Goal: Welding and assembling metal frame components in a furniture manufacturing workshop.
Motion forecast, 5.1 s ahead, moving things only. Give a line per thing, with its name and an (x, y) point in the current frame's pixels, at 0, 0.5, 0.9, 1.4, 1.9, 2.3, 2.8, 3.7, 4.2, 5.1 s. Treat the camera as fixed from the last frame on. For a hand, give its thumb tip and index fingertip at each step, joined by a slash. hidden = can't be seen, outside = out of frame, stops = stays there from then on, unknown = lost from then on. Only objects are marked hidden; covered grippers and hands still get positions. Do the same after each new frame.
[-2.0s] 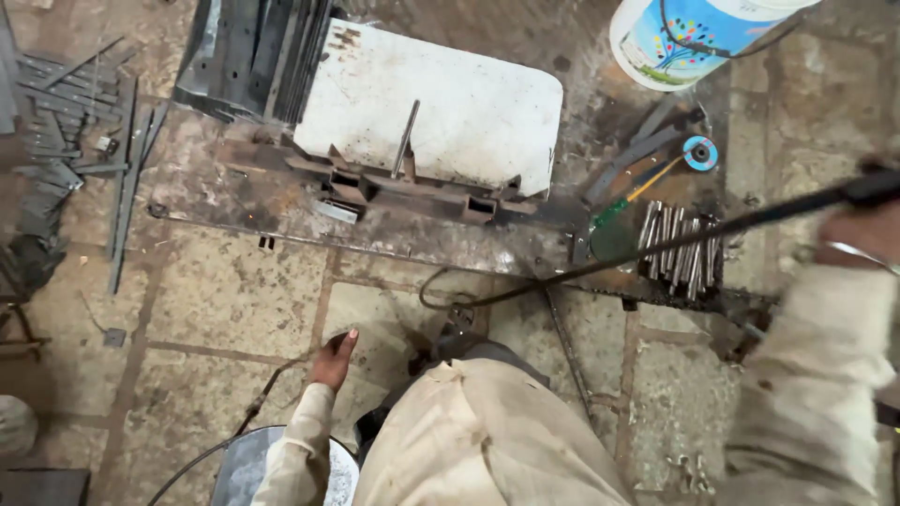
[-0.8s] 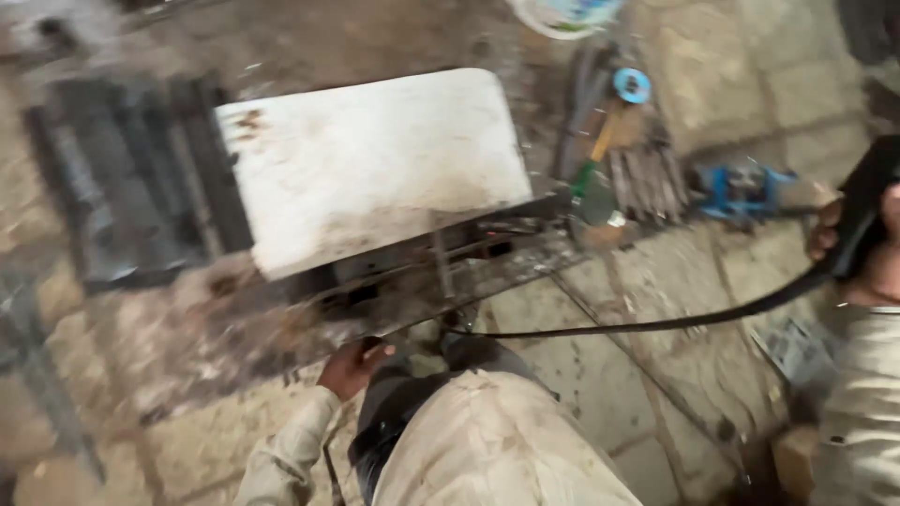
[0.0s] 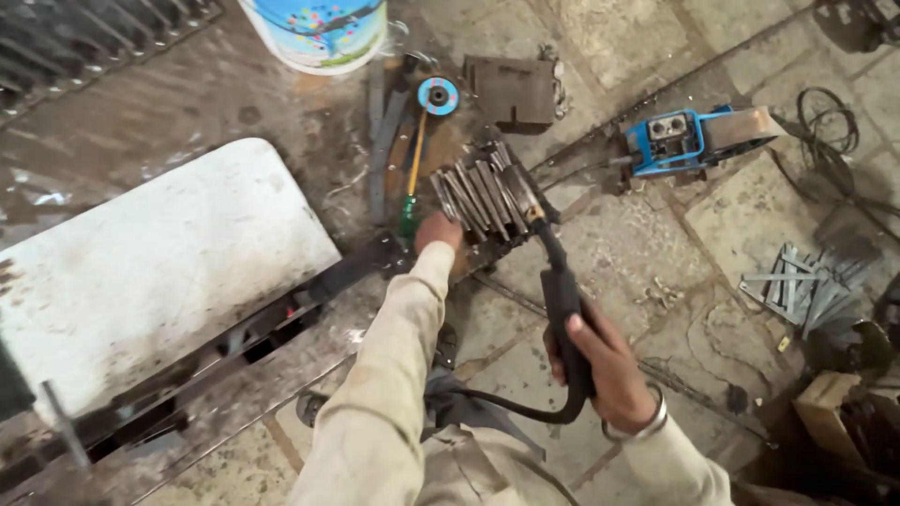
black MIG welding torch with cable: (561, 302) (556, 287) (546, 279) (557, 254) (592, 284) (527, 409) (215, 395) (89, 300) stops
short round steel rod: hidden hidden hidden (411, 289) outside outside outside outside (8, 418) (68, 359)
short steel angle piece: (268, 372) (268, 372) (268, 372) (268, 372) (268, 372) (268, 372) (268, 372) (268, 372) (268, 372) (248, 374)
left hand: (457, 219)/(446, 223) (440, 216)/(433, 218) (451, 216)/(443, 219) (412, 299)/(404, 308) outside outside outside outside (108, 378)/(121, 365) (133, 372)/(147, 345)
right hand: (576, 313)/(559, 294) (569, 297)/(553, 279) (551, 290)/(537, 273) (552, 284)/(540, 280) (590, 368)/(555, 358) outside/(455, 505) outside/(67, 493) outside/(101, 500) outside (211, 376)/(243, 375)

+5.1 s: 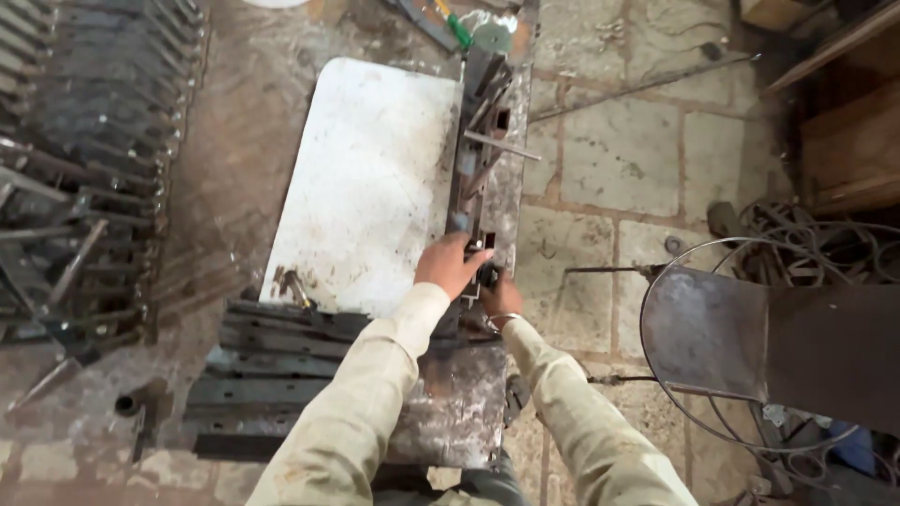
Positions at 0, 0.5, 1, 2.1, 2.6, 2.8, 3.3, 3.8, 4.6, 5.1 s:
black MIG welding torch with cable: (337, 323) (337, 323) (337, 323) (356, 315) (425, 357) (512, 408) (622, 386) (550, 340) (540, 319) (538, 317)
short round steel rod: (474, 246) (482, 244) (485, 240) (483, 241) (492, 254) (492, 254) (496, 233) (505, 225) (511, 229) (512, 228)
short steel angle piece: (489, 277) (506, 288) (535, 250) (512, 233) stops
left hand: (491, 252)/(467, 246) (498, 251)/(473, 250) (503, 247)/(485, 235) (494, 247)/(493, 225) (480, 246)/(485, 217) (441, 210)/(443, 185) (512, 246)/(482, 243) (513, 241)/(487, 231) (521, 245)/(500, 232) (520, 246)/(499, 230)
right hand: (480, 286)/(496, 267) (505, 298)/(519, 290) (548, 270)/(553, 250) (432, 357)/(432, 322) (466, 385)/(463, 356) (538, 431)/(533, 405) (603, 404)/(606, 390) (546, 351)/(553, 342) (532, 321)/(540, 327) (528, 320)/(536, 326)

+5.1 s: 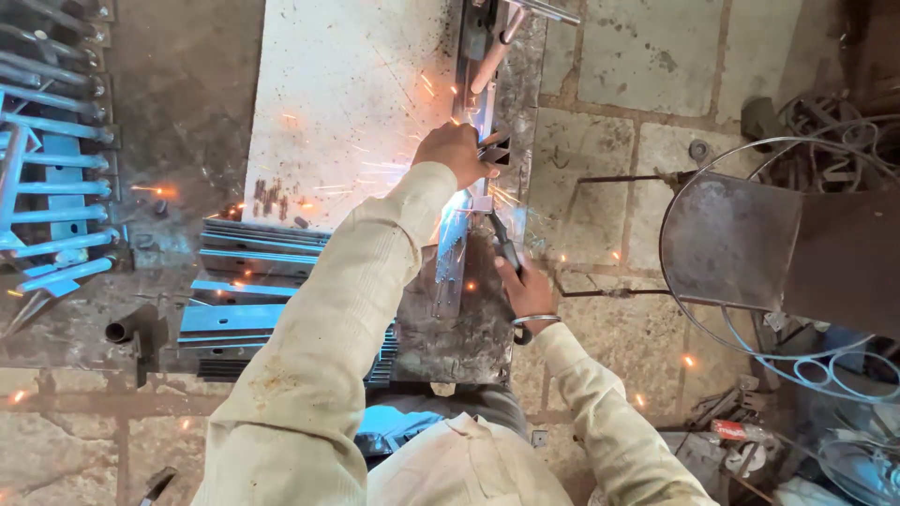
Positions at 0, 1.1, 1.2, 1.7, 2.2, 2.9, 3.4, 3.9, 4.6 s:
black MIG welding torch with cable: (506, 253) (593, 317) (597, 326) (484, 347) (385, 300) (429, 212) (444, 207) (454, 206) (460, 207)
left hand: (495, 175)/(470, 153) (494, 157)/(470, 150) (457, 164)/(444, 165) (492, 344)/(487, 365) (383, 260)/(395, 287) (432, 203)/(437, 231) (453, 192)/(457, 220) (463, 194)/(465, 220) (468, 192)/(468, 223)
right hand: (498, 261)/(506, 266) (588, 327)/(580, 316) (596, 341)/(587, 322) (484, 375)/(508, 343) (368, 358)/(402, 308) (407, 247)/(436, 235) (431, 236)/(449, 225) (439, 232)/(459, 222) (447, 232)/(462, 225)

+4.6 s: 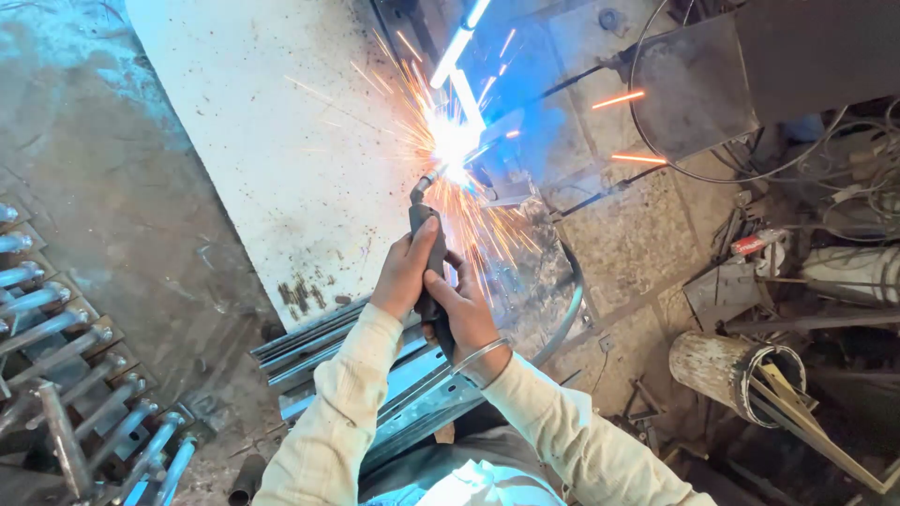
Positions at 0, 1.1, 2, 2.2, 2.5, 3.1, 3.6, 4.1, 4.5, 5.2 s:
right hand: (431, 274)/(437, 253) (438, 275)/(445, 249) (452, 269)/(447, 249) (454, 270)/(448, 249) (458, 268)/(450, 249) (458, 265)/(446, 246) (452, 267)/(440, 249) (455, 266)/(442, 249) (445, 266)/(431, 247) (445, 267)/(430, 247)

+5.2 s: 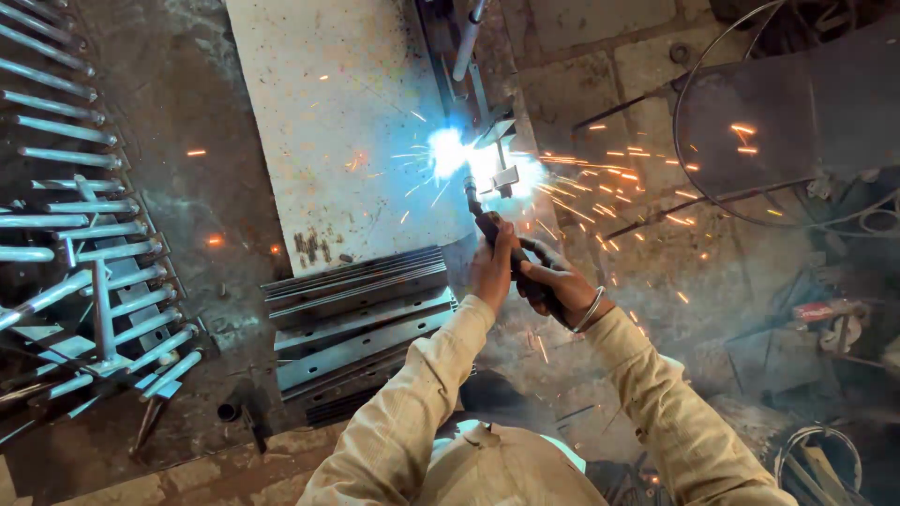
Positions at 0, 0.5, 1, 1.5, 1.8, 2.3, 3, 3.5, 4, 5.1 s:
black MIG welding torch with cable: (499, 239) (494, 238) (495, 240) (493, 237) (495, 237) (496, 242) (570, 279) (536, 237) (523, 233) (509, 245)
left hand: (508, 227)/(510, 241) (503, 230)/(503, 237) (503, 231)/(503, 240) (502, 228)/(502, 233) (503, 228)/(499, 232) (499, 230)/(498, 237) (543, 300)/(530, 290) (528, 271)/(510, 239) (541, 284)/(510, 238) (535, 282)/(495, 246)
right hand: (525, 263)/(512, 240) (521, 266)/(508, 244) (521, 270)/(509, 249) (519, 265)/(508, 243) (520, 265)/(510, 242) (515, 269)/(508, 238) (562, 301)/(564, 278) (538, 241)/(533, 245) (527, 233)/(523, 234) (505, 242)/(505, 245)

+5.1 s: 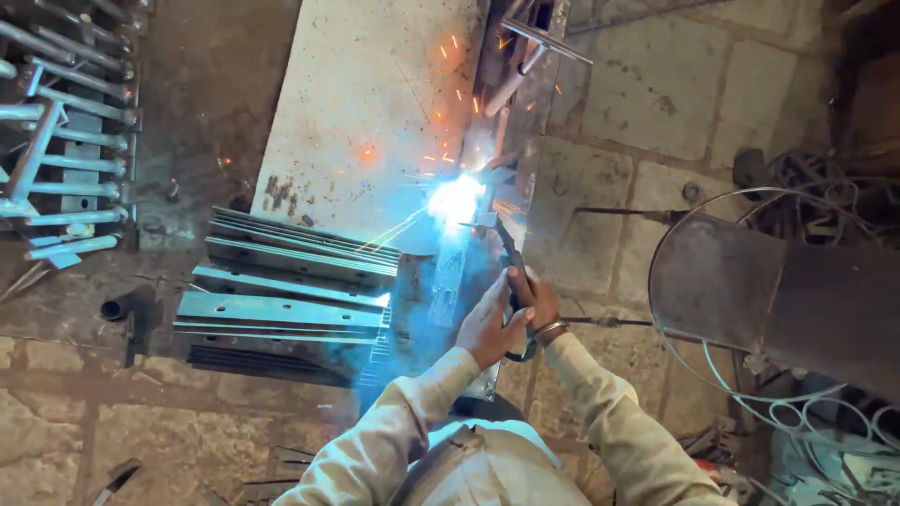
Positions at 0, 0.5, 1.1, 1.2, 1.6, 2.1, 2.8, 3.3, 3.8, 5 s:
black MIG welding torch with cable: (516, 274) (517, 275) (523, 280) (531, 286) (654, 293) (813, 288) outside outside outside outside
left hand: (530, 313)/(503, 269) (531, 313)/(505, 270) (521, 330)/(495, 291) (521, 332)/(494, 293) (555, 335)/(524, 304) (663, 366)/(636, 341) (667, 182)/(634, 185) outside outside outside
right hand: (513, 270)/(512, 276) (513, 271)/(512, 277) (524, 280)/(522, 280) (531, 286)/(525, 284) (662, 290)/(632, 295) outside/(835, 291) outside unknown

